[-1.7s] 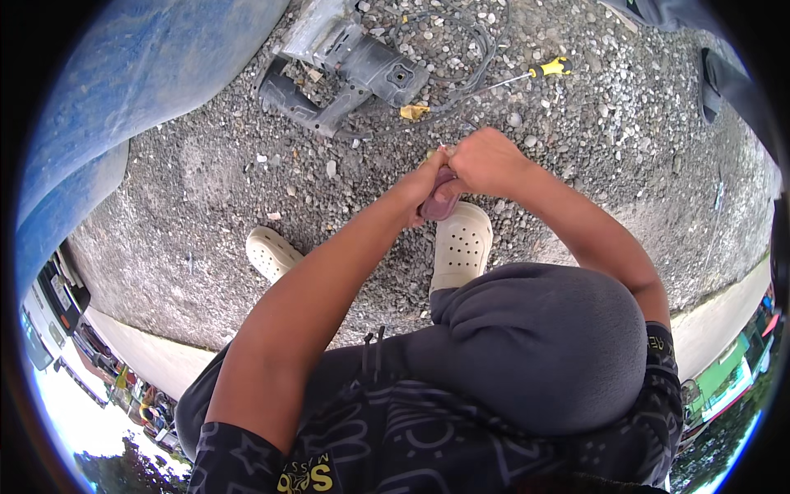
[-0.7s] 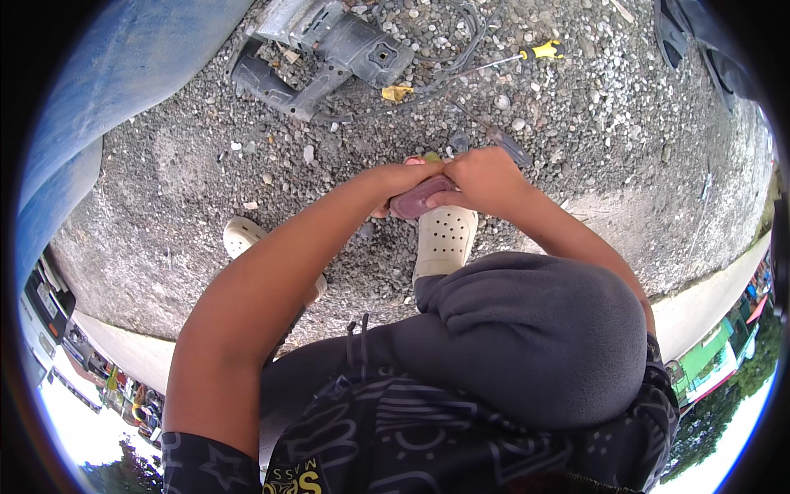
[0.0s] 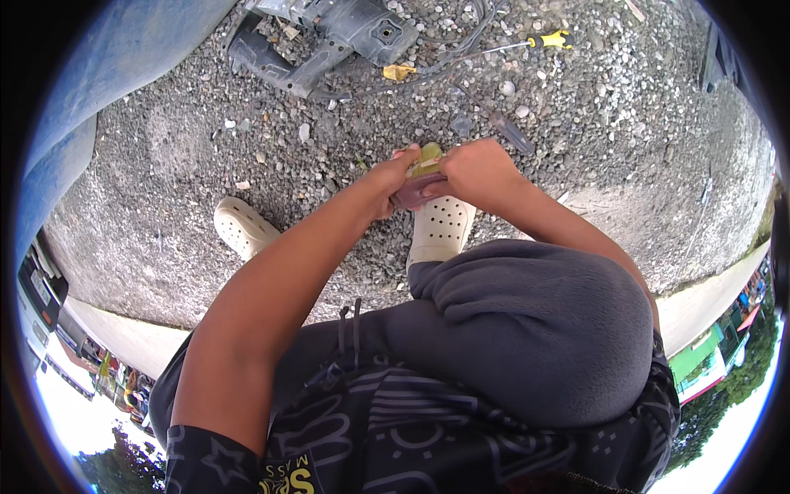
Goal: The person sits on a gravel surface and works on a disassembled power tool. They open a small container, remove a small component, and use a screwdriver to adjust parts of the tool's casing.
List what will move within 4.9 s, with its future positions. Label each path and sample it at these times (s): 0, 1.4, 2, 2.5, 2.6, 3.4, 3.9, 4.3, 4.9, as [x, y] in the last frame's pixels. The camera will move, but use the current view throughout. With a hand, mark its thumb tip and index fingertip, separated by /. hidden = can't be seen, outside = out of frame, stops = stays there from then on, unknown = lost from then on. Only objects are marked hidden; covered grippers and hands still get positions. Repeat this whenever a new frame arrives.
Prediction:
olive-green rectangular tin can: [426, 161] [398, 141] [390, 119] [413, 150] [417, 155] [420, 150] [418, 142] [431, 143] [412, 189]
pink plastic lid: [420, 191] [376, 202] stops
torn paper can label: hidden hidden [381, 193] [365, 195] [366, 194] [349, 157] [351, 157] [370, 118] [366, 113]
left hand: [417, 146]/[429, 171] [387, 176]/[389, 122] [395, 153]/[368, 124] [381, 169]/[384, 151] [385, 173]/[391, 146] [339, 162]/[364, 144] [364, 156]/[363, 130] [383, 137]/[385, 131] [337, 100]/[343, 112]
right hand: [431, 197]/[458, 182] [422, 155]/[435, 132] [406, 177]/[414, 168] [426, 168]/[419, 123] [431, 176]/[425, 131] [427, 174]/[431, 124] [423, 171]/[431, 120] [434, 176]/[446, 123] [429, 208]/[422, 155]

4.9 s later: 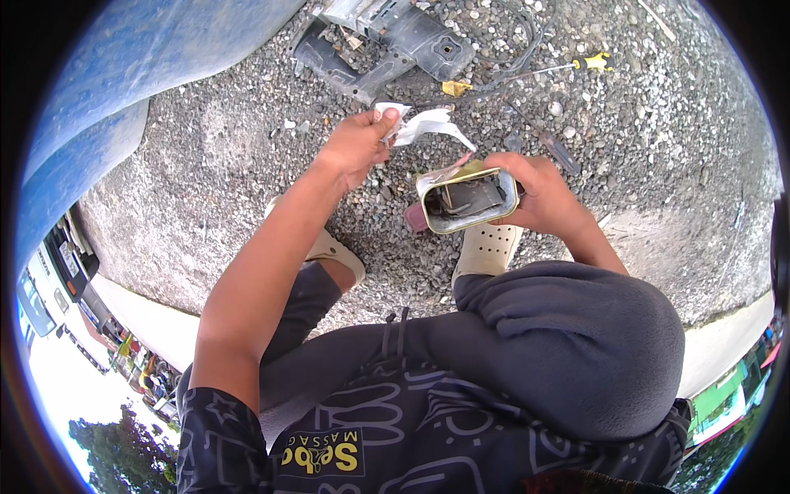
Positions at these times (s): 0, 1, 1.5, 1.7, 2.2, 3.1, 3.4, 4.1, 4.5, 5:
olive-green rectangular tin can: [468, 199] [465, 152] [470, 151] [467, 150] [472, 146] [476, 151] [470, 152] [452, 157] [454, 157] [469, 184]
torn paper can label: [426, 125] [315, 112] stops
bunch of flat gray sheets: hidden hidden hidden hidden hidden hidden hidden [458, 155] [490, 158] [511, 157]
left hand: [398, 110]/[403, 123] [447, 165]/[447, 144] [447, 164]/[454, 140] [442, 159]/[456, 139] [461, 154]/[450, 135] [470, 147]/[464, 130] [463, 150]/[461, 135] [444, 179]/[449, 133] [443, 165]/[447, 132] [446, 154]/[470, 152]
right hand: [482, 219]/[479, 167] [497, 165]/[495, 150] [502, 164]/[497, 153] [493, 172]/[490, 165] [497, 166]/[486, 141] [493, 167]/[485, 146] [485, 156]/[486, 139] [477, 166]/[482, 160] [520, 169]/[523, 163] [537, 166]/[540, 161]

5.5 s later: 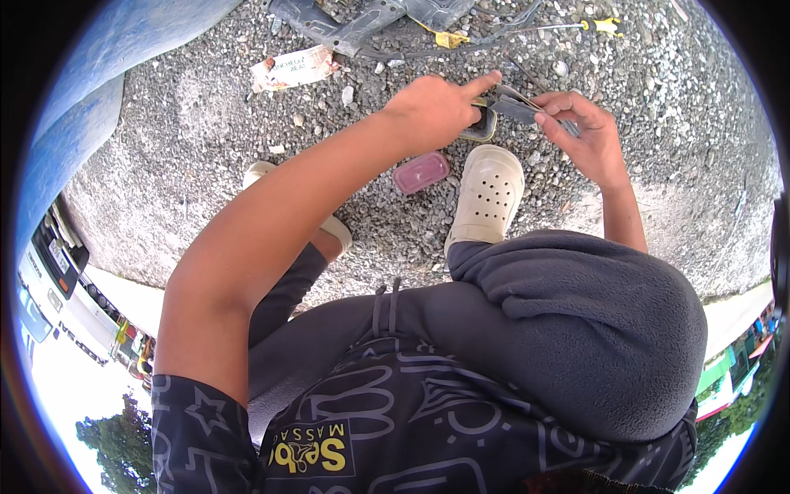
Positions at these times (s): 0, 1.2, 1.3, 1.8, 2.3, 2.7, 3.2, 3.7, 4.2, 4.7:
bunch of flat gray sheets: [516, 105] [472, 132] [461, 126] [470, 134] stops
small clear plastic bag: hidden [406, 112] [388, 102] [433, 115] [477, 99] [473, 89] [483, 103] [481, 96] [480, 97] [480, 91]
left hand: [450, 126]/[459, 119] [403, 115]/[400, 114] [382, 97]/[384, 96] [428, 116]/[421, 120] [478, 97]/[467, 99] [472, 88]/[463, 91] [479, 94]/[469, 94] [476, 94]/[465, 94] [481, 89]/[471, 88] [474, 84]/[465, 87]
right hand: [540, 120]/[546, 115] [494, 145]/[503, 137] [479, 144]/[487, 135] [467, 138]/[479, 115] [485, 111]/[477, 103] [485, 101]/[484, 88] [489, 101]/[485, 101] [484, 102]/[482, 103] [486, 101]/[484, 96] [491, 92]/[487, 95]

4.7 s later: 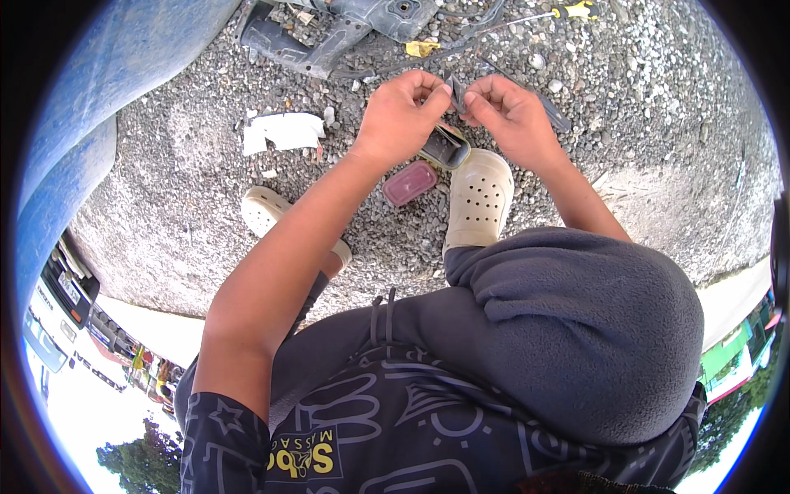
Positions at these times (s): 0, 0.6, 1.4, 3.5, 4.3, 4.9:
small clear plastic bag: [456, 96] [457, 106] [474, 92] [452, 94] [455, 83] [460, 80]
small dark carbon brush: hidden hidden hidden [517, 52] [515, 49] [496, 34]
left hand: [448, 91]/[441, 94] [451, 110]/[441, 106] [457, 84]/[448, 79] [459, 104]/[453, 90] [471, 91]/[463, 68] [430, 46]/[443, 60]
right hand: [466, 97]/[463, 99] [459, 110]/[455, 102] [476, 95]/[469, 87] [521, 68]/[514, 43] [523, 66]/[514, 46] [505, 46]/[490, 16]

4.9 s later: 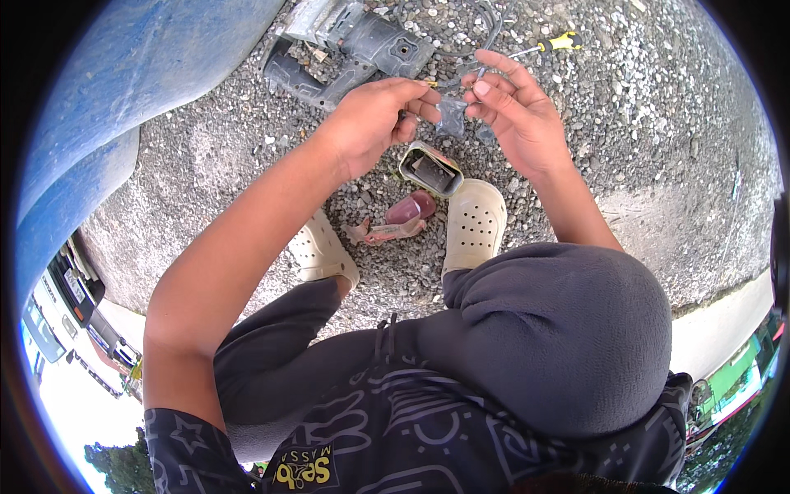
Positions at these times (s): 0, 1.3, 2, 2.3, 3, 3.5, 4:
small clear plastic bag: [451, 116] hidden [429, 114] stops
small dark carbon brush: [480, 74] [405, 62] [413, 43] [414, 39] [419, 44] stops
left hand: [424, 87]/[437, 99] [392, 41]/[396, 46] [404, 29]/[410, 39] [404, 25]/[415, 35] [405, 34]/[419, 41] [408, 39]/[420, 43] [405, 42]/[419, 44]
right hand: [486, 85]/[476, 58] [411, 66]/[416, 64] [407, 50]/[417, 45] [411, 46]/[421, 39] [417, 56]/[424, 45] [414, 59]/[420, 48] [411, 55]/[418, 44]

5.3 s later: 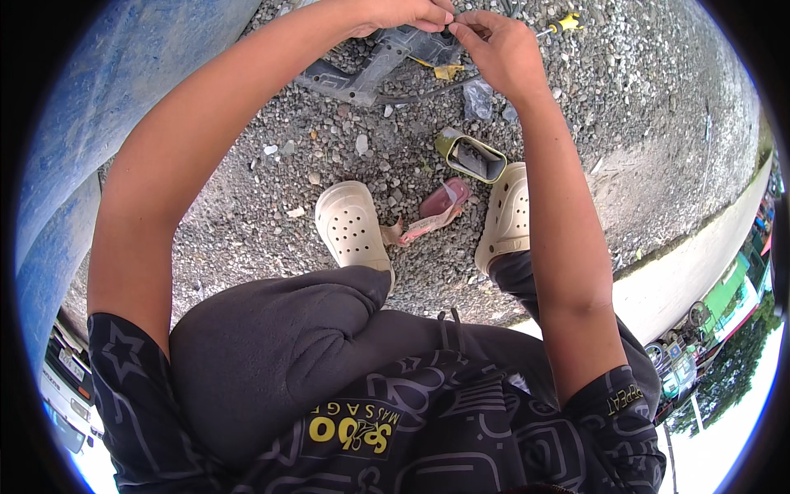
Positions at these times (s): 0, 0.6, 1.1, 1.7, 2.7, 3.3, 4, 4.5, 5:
left hand: [447, 18]/[446, 16] [443, 27]/[442, 23] [441, 28]/[437, 24] [440, 28]/[436, 24] [432, 31]/[434, 28] [434, 29]/[435, 27] stops

